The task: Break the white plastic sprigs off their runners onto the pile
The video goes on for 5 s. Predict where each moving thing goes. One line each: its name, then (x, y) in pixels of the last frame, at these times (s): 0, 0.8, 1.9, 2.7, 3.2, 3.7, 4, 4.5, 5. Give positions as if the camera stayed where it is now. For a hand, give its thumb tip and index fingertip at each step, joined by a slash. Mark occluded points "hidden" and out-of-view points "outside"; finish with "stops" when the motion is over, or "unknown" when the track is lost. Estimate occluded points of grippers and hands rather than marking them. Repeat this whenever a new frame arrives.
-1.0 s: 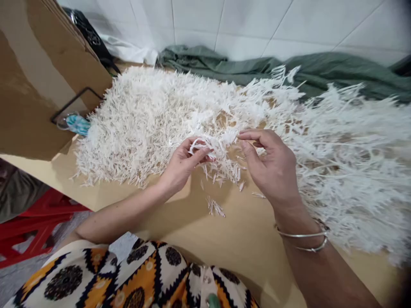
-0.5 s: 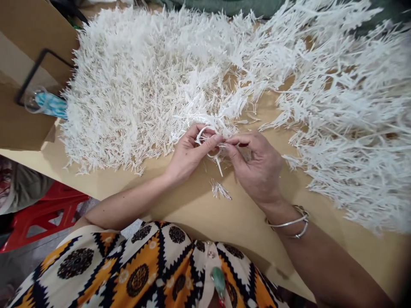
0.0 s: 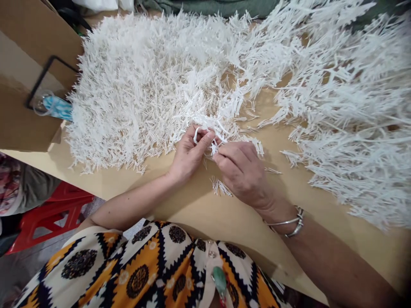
white plastic runner with sprigs: (208, 136) (215, 131) (223, 133) (224, 133) (226, 132) (222, 138) (224, 137) (231, 155) (212, 139)
left hand: (217, 132)/(207, 137) (212, 127)/(223, 132) (231, 147)/(231, 134) (235, 145)/(223, 153) (231, 146)/(223, 151) (228, 142)/(223, 150) (229, 144)/(224, 152) (239, 170)/(231, 171) (207, 123)/(209, 138)
right hand: (221, 160)/(212, 161) (220, 151)/(223, 137) (231, 144)/(236, 142) (235, 137)/(243, 138) (231, 137)/(236, 143) (274, 118)/(281, 108) (240, 140)/(236, 127) (262, 123)/(259, 127) (285, 116)/(287, 97)

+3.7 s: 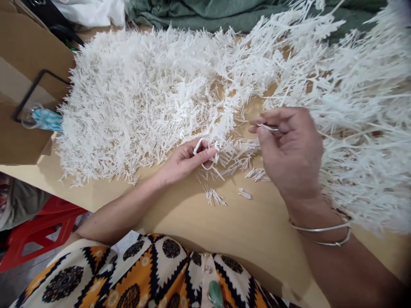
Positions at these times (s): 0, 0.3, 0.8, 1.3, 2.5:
white plastic runner with sprigs: (212, 147) (214, 146) (222, 164) (201, 149) (179, 151)
left hand: (217, 152)/(214, 159) (219, 154)/(215, 161) (230, 180)/(223, 181) (195, 134)/(199, 147) (193, 142)/(199, 139)
right hand: (261, 127)/(267, 118) (230, 150)/(224, 137) (251, 132)/(249, 136) (271, 125)/(271, 107) (247, 136)/(257, 128)

